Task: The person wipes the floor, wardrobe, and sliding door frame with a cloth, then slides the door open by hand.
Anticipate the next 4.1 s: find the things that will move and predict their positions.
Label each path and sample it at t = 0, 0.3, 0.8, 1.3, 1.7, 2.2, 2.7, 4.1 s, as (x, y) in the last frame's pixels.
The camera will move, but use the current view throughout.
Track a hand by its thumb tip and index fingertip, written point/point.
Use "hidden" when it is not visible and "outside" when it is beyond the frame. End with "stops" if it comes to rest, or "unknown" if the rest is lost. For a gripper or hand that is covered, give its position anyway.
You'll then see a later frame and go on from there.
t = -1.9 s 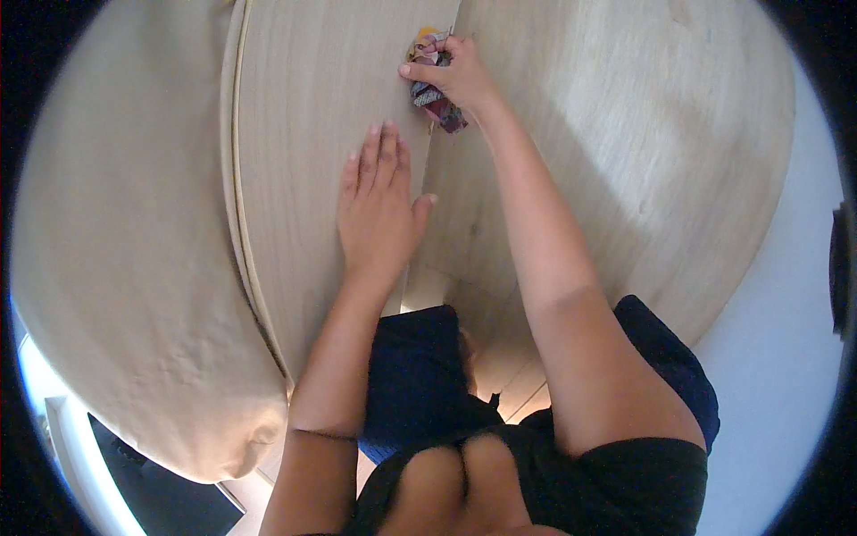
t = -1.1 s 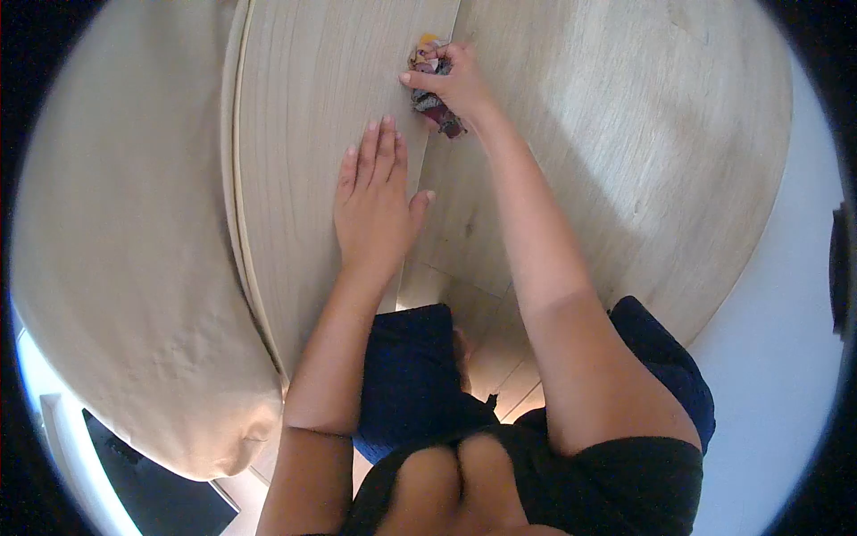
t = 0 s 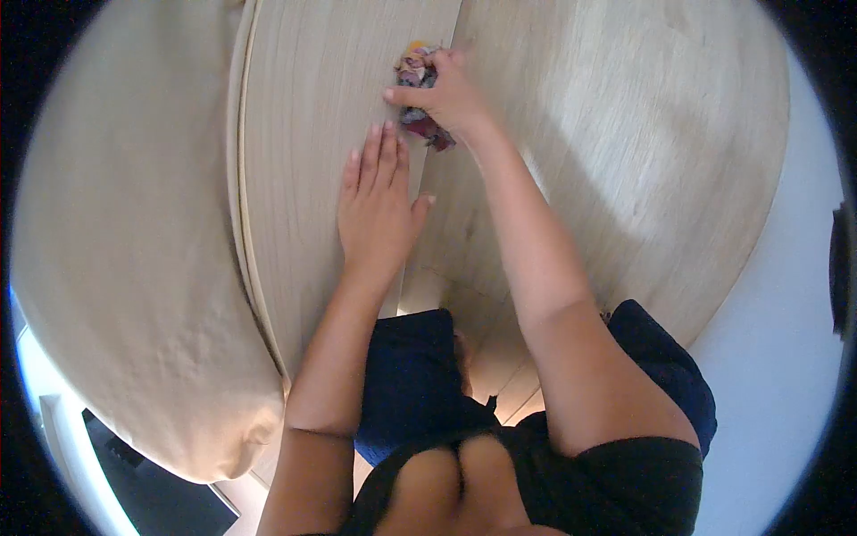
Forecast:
multicolored rag cloth with yellow side: (422, 95) (421, 95) (420, 96) (416, 85) (425, 92) (422, 99) (408, 119) (416, 19)
right hand: (387, 94)/(419, 59) (384, 100)/(419, 60) (383, 103)/(420, 60) (377, 86)/(421, 48) (382, 85)/(424, 58) (425, 84)/(432, 67) (405, 108)/(405, 83) outside

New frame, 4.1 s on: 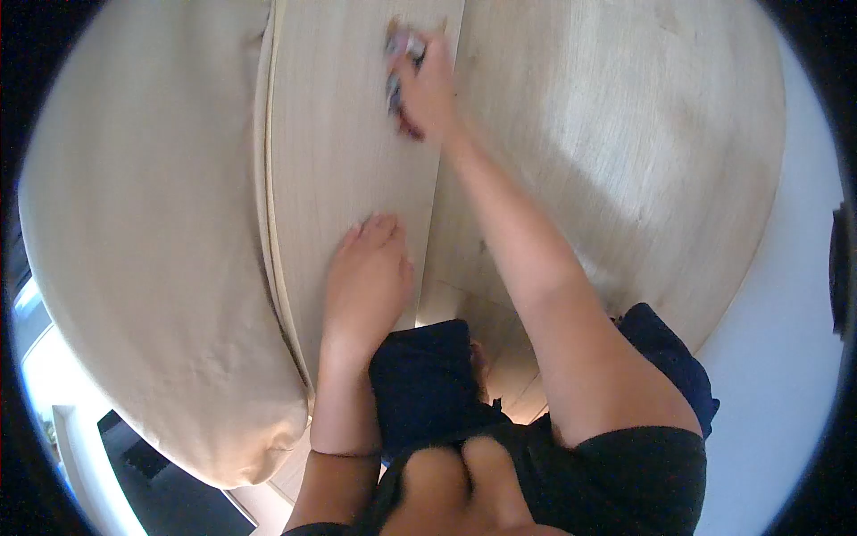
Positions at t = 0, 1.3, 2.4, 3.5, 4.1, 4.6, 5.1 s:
multicolored rag cloth with yellow side: (408, 76) (416, 129) outside hidden hidden hidden hidden
left hand: (397, 258)/(394, 217) (406, 277)/(402, 248) (544, 279)/(524, 223) (662, 78)/outside (636, 106)/outside (687, 49)/outside unknown
right hand: (390, 59)/(409, 40) (392, 115)/(416, 89) outside unknown

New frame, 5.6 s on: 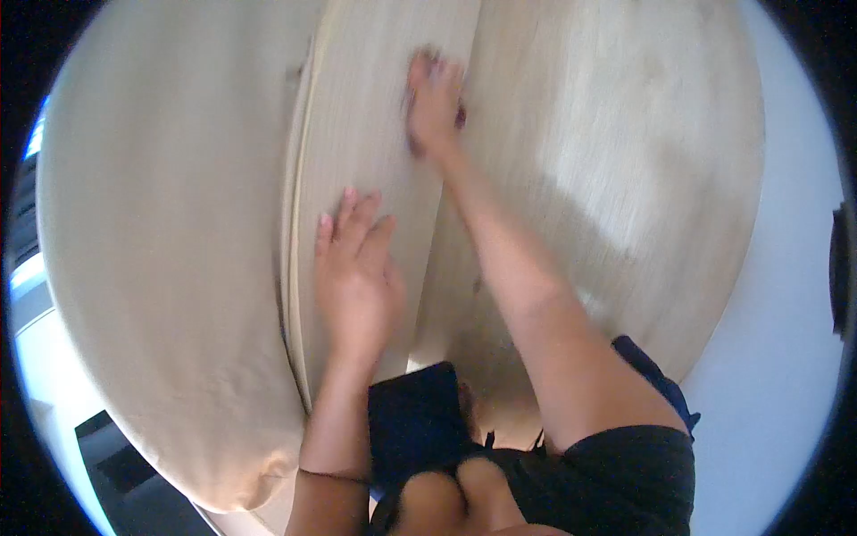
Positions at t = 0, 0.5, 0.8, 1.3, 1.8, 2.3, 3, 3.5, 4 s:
multicolored rag cloth with yellow side: (434, 99) (388, 291) (403, 292) (397, 309) (418, 255) (473, 241) (437, 277) (537, 332) (534, 352)
left hand: (374, 253)/(386, 222) (344, 307)/(361, 283) (359, 311)/(376, 297) (357, 306)/(371, 293) (365, 315)/(376, 300) (377, 317)/(388, 303) (406, 299)/(415, 285) (445, 281)/(455, 266) (439, 272)/(449, 257)
right hand: (416, 62)/(432, 66) (383, 270)/(392, 257) (404, 273)/(413, 267) (400, 288)/(397, 283) (406, 247)/(421, 227) (453, 242)/(453, 229) (418, 278)/(415, 264) (533, 319)/(548, 318) (532, 346)/(543, 341)

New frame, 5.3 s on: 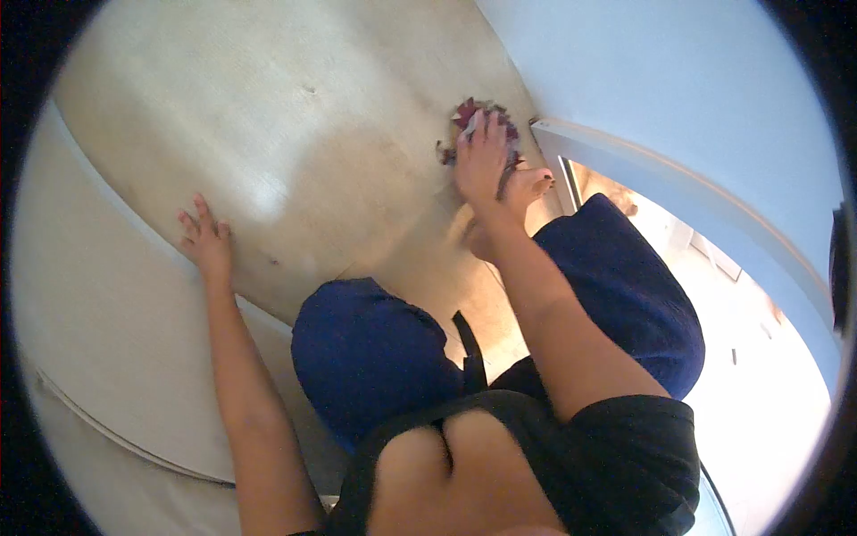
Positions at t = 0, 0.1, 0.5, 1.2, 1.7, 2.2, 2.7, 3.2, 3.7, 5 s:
multicolored rag cloth with yellow side: (479, 138) (489, 120) (379, 200) (437, 146) (387, 246) (377, 248) (282, 284) (321, 309) (366, 219) (495, 151)
left hand: (221, 219)/(197, 196) (219, 219)/(196, 195) (226, 225)/(201, 202) (260, 213)/(234, 189) (345, 291)/(318, 280) (408, 282)/(367, 282) (397, 288)/(372, 281) (395, 282)/(368, 278) (410, 286)/(372, 283) (410, 283)/(365, 284)
right hand: (461, 136)/(482, 112) (459, 109)/(484, 88) (370, 234)/(351, 210) (424, 162)/(413, 133) (396, 260)/(371, 264) (382, 261)/(355, 256) (288, 314)/(266, 310) (332, 325)/(312, 333) (361, 248)/(340, 225) (475, 158)/(483, 127)

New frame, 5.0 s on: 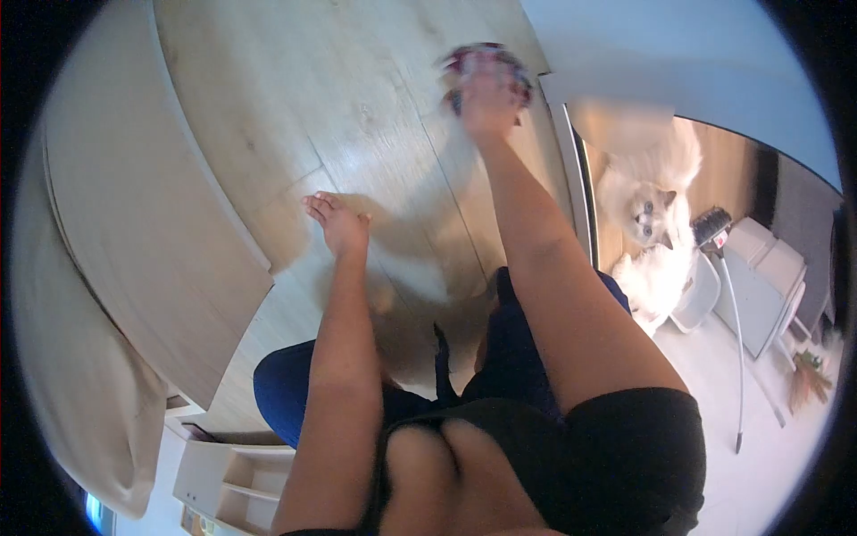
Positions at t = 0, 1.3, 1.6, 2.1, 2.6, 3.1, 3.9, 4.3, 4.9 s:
multicolored rag cloth with yellow side: (486, 80) (529, 186) (530, 181) (537, 267) (528, 307) (541, 327) (532, 352) (529, 362) (571, 360)
left hand: (365, 218)/(315, 194) (436, 191)/(445, 153) (420, 189)/(442, 139) (420, 186)/(448, 140) (418, 181)/(442, 135) (423, 177)/(447, 147) (502, 301)/(537, 287) stops
right hand: (461, 79)/(477, 53) (587, 231)/(594, 220) (507, 157)/(527, 139) (539, 247)/(558, 254) (529, 289)/(550, 290) (532, 313)/(549, 305) unknown

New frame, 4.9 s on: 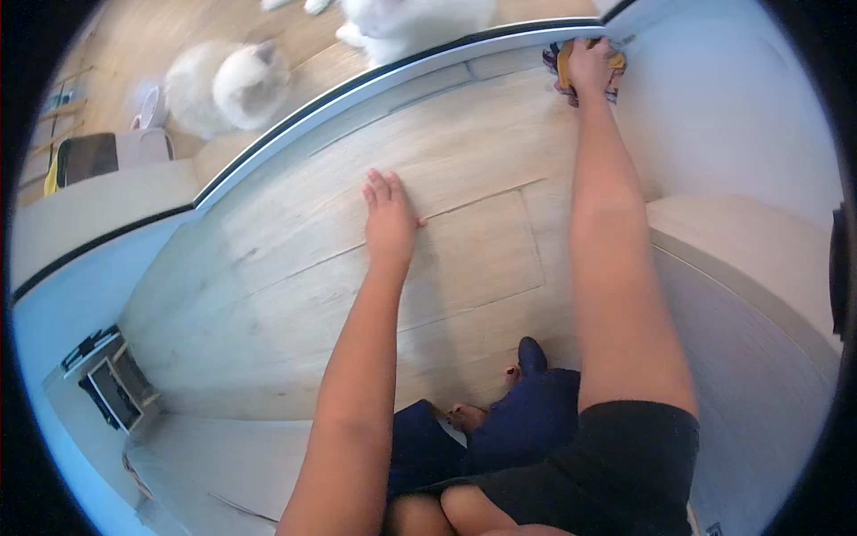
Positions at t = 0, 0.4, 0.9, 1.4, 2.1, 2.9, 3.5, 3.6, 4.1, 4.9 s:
multicolored rag cloth with yellow side: (587, 68) (436, 117) (304, 203) (240, 216) (289, 309) (421, 208) (513, 192) (507, 186) hidden hidden
left hand: (414, 222)/(388, 173) (418, 219)/(388, 167) (322, 287)/(275, 281) (332, 286)/(286, 283) (299, 343)/(270, 326) (300, 336)/(262, 328) (301, 334)/(266, 326) (302, 319)/(266, 300) (402, 258)/(341, 228) unknown
right hand: (581, 40)/(598, 41) (420, 109)/(425, 85) (312, 217)/(289, 214) (234, 233)/(217, 220) (300, 331)/(280, 325) (400, 221)/(407, 181) (490, 196)/(508, 162) (478, 186)/(500, 149) unknown

